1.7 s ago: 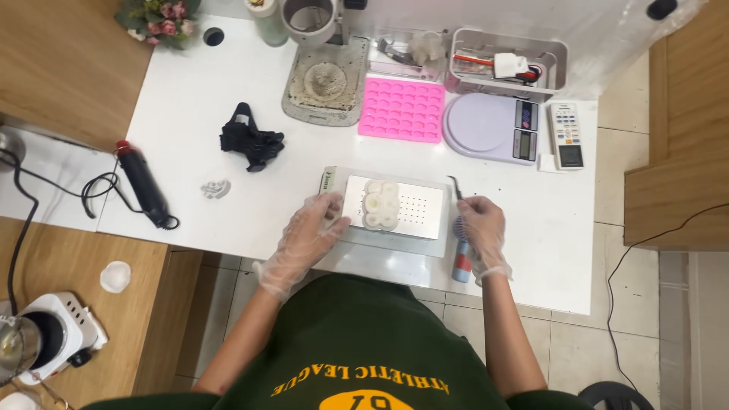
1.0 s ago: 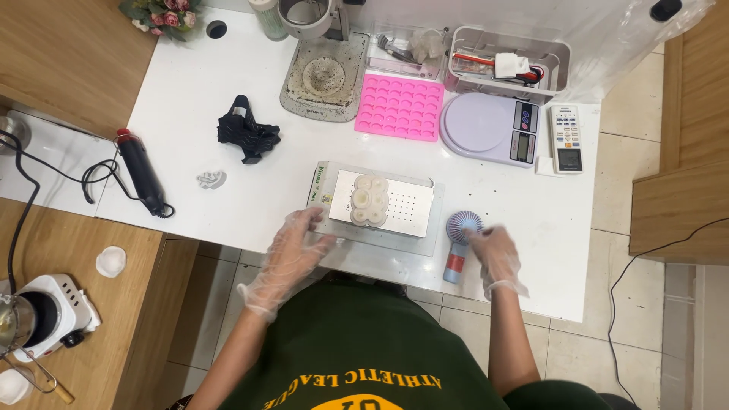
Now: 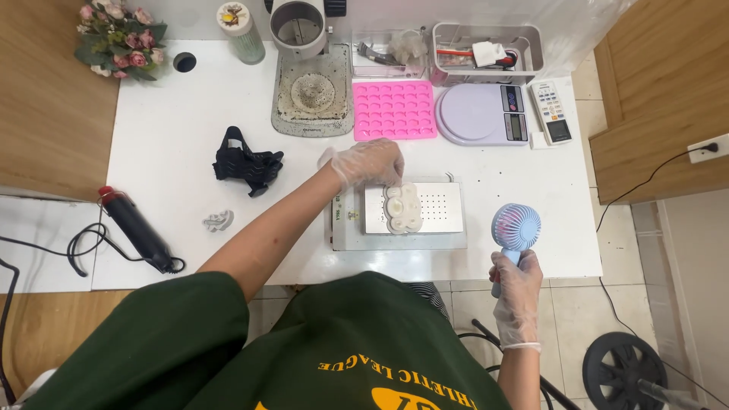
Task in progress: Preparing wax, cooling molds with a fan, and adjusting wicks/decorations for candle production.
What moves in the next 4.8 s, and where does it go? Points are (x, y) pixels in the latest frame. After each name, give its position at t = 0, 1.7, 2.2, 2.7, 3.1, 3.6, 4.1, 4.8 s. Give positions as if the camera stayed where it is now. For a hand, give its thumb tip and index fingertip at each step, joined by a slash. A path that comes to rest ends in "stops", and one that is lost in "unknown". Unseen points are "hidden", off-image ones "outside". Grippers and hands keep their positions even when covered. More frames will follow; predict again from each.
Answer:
light blue handheld fan: (514, 237) hidden (485, 154) (486, 216) (446, 238) (461, 213) (458, 217) (455, 221)
left hand: (396, 189)/(395, 181) outside outside (387, 252)/(367, 192) (412, 252)/(395, 180) stops

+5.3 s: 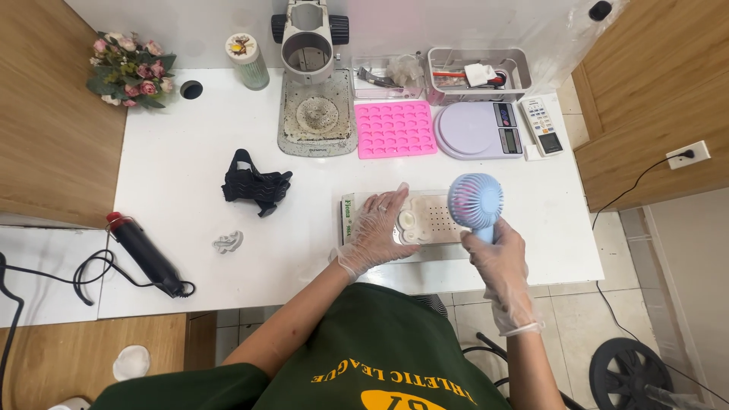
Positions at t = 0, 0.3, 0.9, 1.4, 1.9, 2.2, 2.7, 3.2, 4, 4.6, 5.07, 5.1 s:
light blue handheld fan: (477, 208) (453, 215) (437, 216) (453, 201) (474, 197) (476, 201) (480, 209) (477, 214) (480, 213) (478, 215) stops
left hand: (416, 250)/(403, 185) (418, 250)/(402, 185) (417, 251)/(401, 186) (416, 252)/(401, 186) (416, 251)/(401, 186) (416, 250)/(401, 186) (420, 252)/(400, 185) (408, 201)/(409, 196) (410, 192)/(406, 193) (405, 202)/(405, 195) stops
right hand: (462, 236)/(469, 223) (452, 241)/(460, 222) (447, 243)/(451, 221) (461, 232)/(466, 205) (468, 233)/(473, 208) (471, 236)/(478, 213) (470, 239)/(478, 220) (469, 244)/(474, 233) (471, 242)/(477, 230) (468, 244)/(475, 232) stops

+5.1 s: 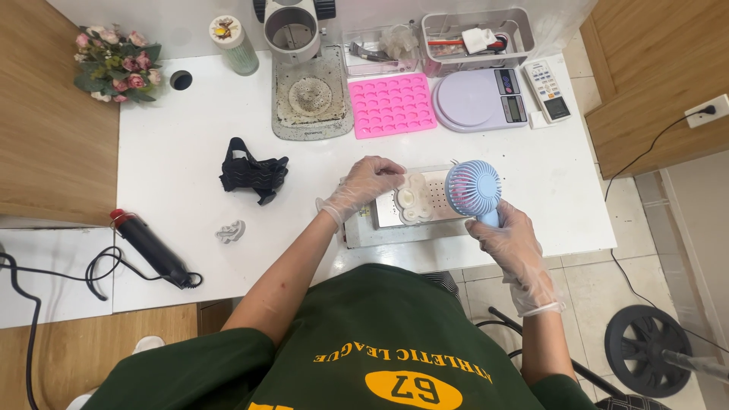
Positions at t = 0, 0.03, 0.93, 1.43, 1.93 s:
light blue handheld fan: (475, 195) (474, 195) (459, 188) (474, 191) (468, 198)
left hand: (401, 179)/(402, 175) (402, 180)/(402, 175) (412, 230)/(398, 162) (399, 218)/(391, 179) (396, 231)/(394, 209)
right hand: (467, 225)/(473, 213) (467, 225)/(473, 213) (463, 220)/(471, 197) (468, 222)/(476, 204) (462, 230)/(469, 215)

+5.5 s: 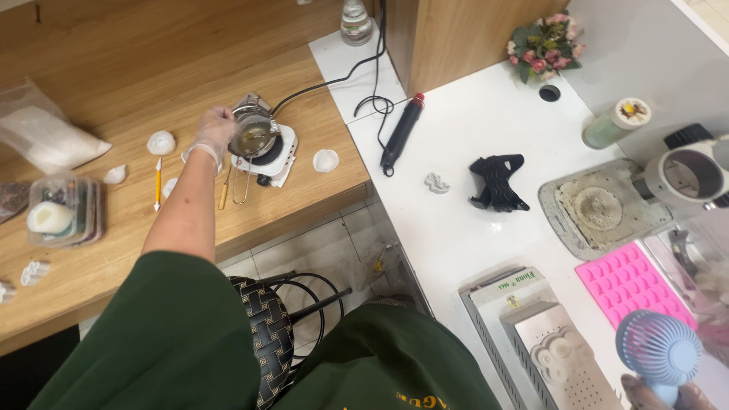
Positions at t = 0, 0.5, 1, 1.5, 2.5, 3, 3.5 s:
light blue handheld fan: (660, 358) (602, 381) (620, 406) outside outside outside outside
left hand: (242, 126)/(238, 120) (517, 267)/(526, 239) (585, 323)/(592, 313) (592, 325)/(586, 323) (567, 324)/(585, 325) (561, 343)/(558, 337) (558, 345)/(552, 336)
right hand: (628, 374)/(645, 383) outside/(617, 402) outside outside outside outside outside

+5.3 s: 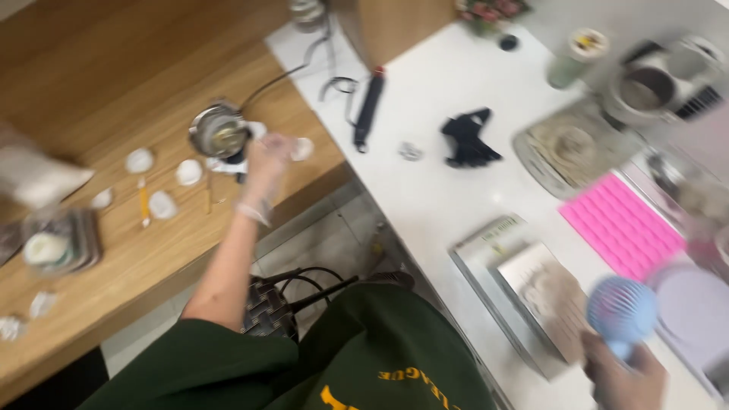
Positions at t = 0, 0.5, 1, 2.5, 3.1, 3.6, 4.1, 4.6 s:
light blue handheld fan: (622, 318) hidden hidden (631, 355) (620, 355) (633, 361) (640, 370) (604, 335)
translucent silicone mold with white wax: (551, 295) (551, 295) (551, 295) (551, 295) (551, 295) (554, 285) (551, 282) (554, 277)
left hand: (298, 143)/(295, 143) (196, 121)/(200, 121) (214, 114)/(201, 114) (558, 304)/(587, 274) (518, 295)/(590, 253) (529, 299)/(603, 259) (537, 292)/(595, 268) (537, 295)/(576, 243)

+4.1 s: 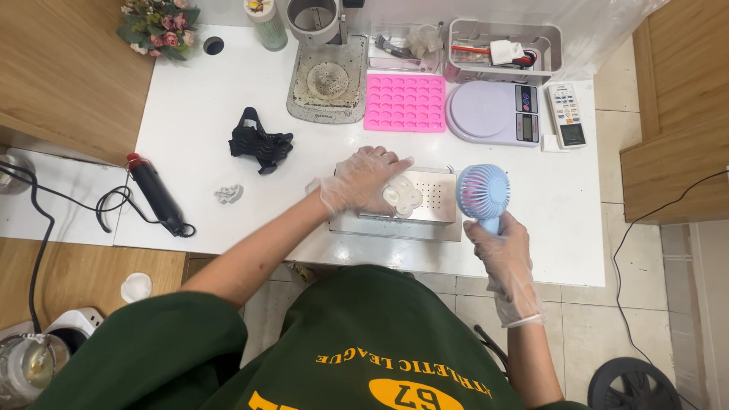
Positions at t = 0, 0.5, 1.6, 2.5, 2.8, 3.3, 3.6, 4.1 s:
light blue handheld fan: (484, 198) (450, 200) (430, 228) (464, 219) (463, 222) (462, 219) stops
left hand: (395, 215)/(407, 162) (397, 216)/(382, 159) (395, 218)/(383, 162) (400, 169)/(401, 166) (398, 176)/(400, 169) (398, 178)/(395, 169) (399, 178)/(396, 170) (402, 175)/(403, 168)
right hand: (464, 226)/(472, 218) (443, 231)/(453, 215) (419, 249)/(439, 236) (439, 243)/(451, 236) stops

